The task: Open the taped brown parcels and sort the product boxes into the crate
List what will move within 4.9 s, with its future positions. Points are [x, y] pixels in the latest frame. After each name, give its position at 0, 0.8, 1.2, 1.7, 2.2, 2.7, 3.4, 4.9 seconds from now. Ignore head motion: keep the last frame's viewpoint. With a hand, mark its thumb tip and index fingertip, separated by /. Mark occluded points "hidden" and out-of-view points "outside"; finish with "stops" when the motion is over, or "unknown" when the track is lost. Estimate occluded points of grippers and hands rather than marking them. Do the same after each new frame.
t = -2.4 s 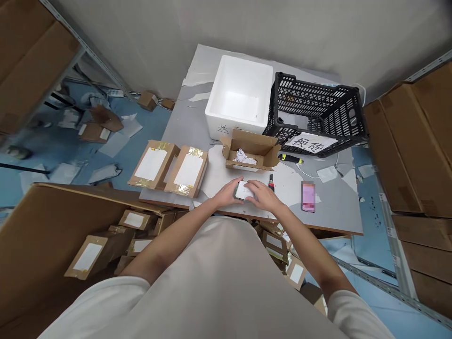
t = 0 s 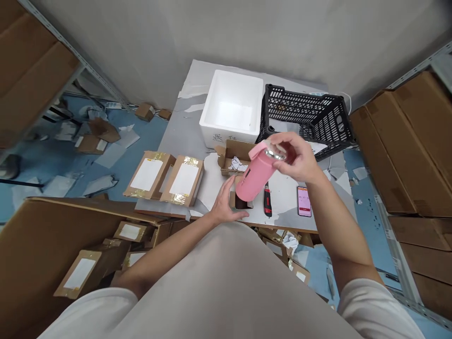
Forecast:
pink bottle: [258, 172] [254, 172] [257, 173] [252, 172] [251, 174] [253, 190] [242, 199] hidden
left hand: [248, 215]/[236, 178] [240, 199]/[242, 188] [247, 205]/[243, 189] [230, 190]/[244, 191] [235, 196]/[241, 188] [244, 215]/[242, 188] [241, 208]/[233, 186] [242, 212]/[240, 189]
right hand: [271, 164]/[273, 146] [276, 145]/[266, 141] [271, 146]/[270, 143] [273, 147]/[267, 141] [269, 144]/[266, 145] [268, 190]/[273, 181] [239, 203]/[242, 202] [247, 215]/[239, 201]

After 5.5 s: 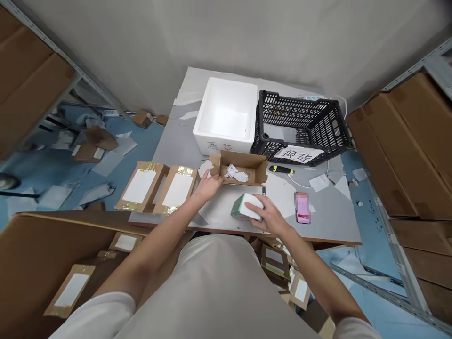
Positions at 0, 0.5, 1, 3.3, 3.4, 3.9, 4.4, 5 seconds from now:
green and white product box: [247, 207] [285, 117] hidden [276, 133] stops
open cardboard box with crumpled paper: [239, 169] [242, 165] [239, 162] [289, 271] hidden hidden hidden hidden
taped brown parcel: [177, 190] [177, 190] [177, 190] [177, 190] [177, 190] [178, 193] [214, 200] [226, 198]
left hand: [216, 183]/[224, 182] [211, 186]/[224, 184] [218, 186]/[223, 181] [234, 240]/[235, 225] [204, 229]/[203, 221] [152, 210]/[166, 206] [192, 202]/[192, 191] [209, 212]/[205, 193]
right hand: [254, 219]/[247, 206] [289, 112]/[301, 102] unknown

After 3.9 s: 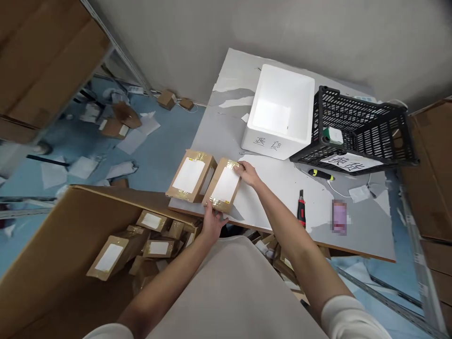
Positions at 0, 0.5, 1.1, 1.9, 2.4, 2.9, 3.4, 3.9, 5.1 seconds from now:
taped brown parcel: [225, 185] [262, 197] [267, 196] [267, 196] [270, 200] [268, 197] [267, 198] [265, 199] [271, 199]
left hand: [206, 200]/[213, 197] [249, 199]/[241, 185] [255, 209]/[248, 188] [246, 196]/[247, 192] [253, 200]/[249, 196] [246, 198]/[245, 190] [250, 194]/[247, 197] [243, 202]/[243, 196] [257, 202]/[249, 190]
right hand: [235, 165]/[237, 162] [289, 207]/[290, 201] [284, 215]/[289, 200] [294, 206]/[290, 201] [294, 211]/[289, 206] [294, 212]/[290, 203] [292, 206]/[286, 208] [290, 213]/[287, 206] [297, 212]/[305, 207]

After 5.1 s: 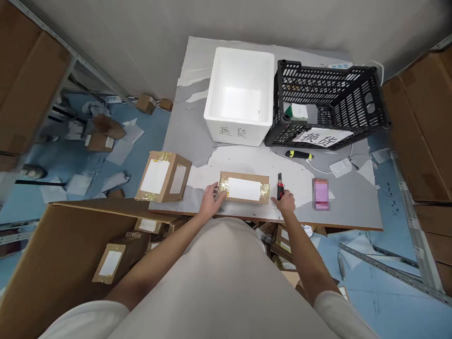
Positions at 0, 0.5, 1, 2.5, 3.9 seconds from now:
taped brown parcel: [244, 188] [244, 186] [243, 189] [245, 192] [240, 174]
red and black utility knife: [280, 188] [244, 182] [241, 187] [301, 201] [277, 190]
left hand: [225, 194]/[219, 183] [226, 201]/[235, 194] [224, 202]/[234, 198] [228, 205]/[234, 197] [236, 187]/[236, 160]
right hand: [275, 197]/[284, 192] [259, 190]/[247, 178] [257, 193]/[234, 187] [311, 213]/[301, 198] [278, 197]/[277, 187]

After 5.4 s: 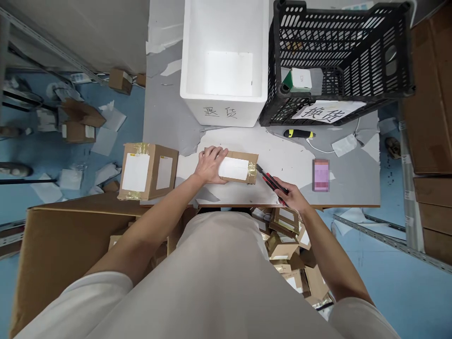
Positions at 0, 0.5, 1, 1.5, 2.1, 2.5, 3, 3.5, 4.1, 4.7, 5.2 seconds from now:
taped brown parcel: [233, 167] [234, 166] [230, 156] [230, 162] [229, 160] [228, 169] [228, 168] [229, 164] [228, 167] [228, 166] [228, 179]
red and black utility knife: [273, 183] [274, 189] [271, 182] [251, 181] [259, 178] [268, 178] [264, 180] [266, 179] [279, 195] [260, 174] [257, 175]
left hand: [227, 180]/[228, 150] [227, 179]/[227, 148] [232, 175]/[212, 153] [221, 184]/[218, 166] [220, 157]/[208, 148] [218, 177]/[216, 153] [228, 184]/[225, 152] [227, 183]/[226, 151] [228, 185]/[225, 152] [207, 182]/[207, 177] [205, 173]/[207, 174]
right hand: [274, 188]/[271, 176] [268, 199]/[263, 188] [273, 190]/[272, 181] [248, 186]/[249, 180] [259, 180]/[261, 177] [266, 182]/[268, 176] [264, 186]/[266, 171] [268, 187]/[263, 172] [284, 202]/[280, 187] [259, 179]/[258, 177] [256, 178]/[256, 177]

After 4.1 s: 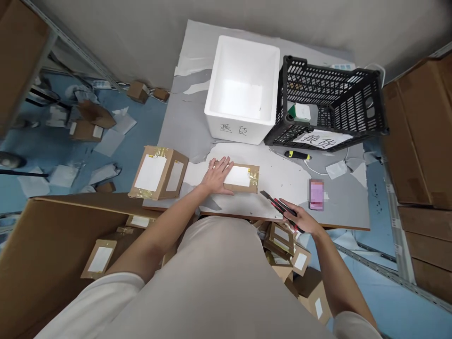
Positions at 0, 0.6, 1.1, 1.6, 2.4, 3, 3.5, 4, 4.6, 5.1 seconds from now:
taped brown parcel: [236, 177] [235, 177] [234, 188] [238, 186] [237, 181] [238, 180] [242, 180] [245, 180] [245, 177] [241, 168]
red and black utility knife: [280, 207] [264, 186] [261, 187] [271, 193] [238, 181] [239, 183] [289, 193] [276, 197] stops
left hand: [234, 194]/[234, 163] [215, 189]/[214, 185] [214, 181]/[215, 182] [214, 194]/[213, 188] [228, 196]/[235, 193] [227, 195]/[234, 192] [230, 194]/[236, 193] [242, 196]/[244, 166] [241, 193]/[243, 165] [241, 180]/[228, 161]
right hand: [285, 213]/[281, 200] [263, 190]/[261, 189] [260, 189]/[259, 189] [268, 199]/[266, 196] [240, 186]/[242, 182] [248, 185]/[244, 183] [302, 200]/[299, 199] [278, 203]/[275, 194] [279, 204]/[274, 195] [278, 202]/[274, 199]

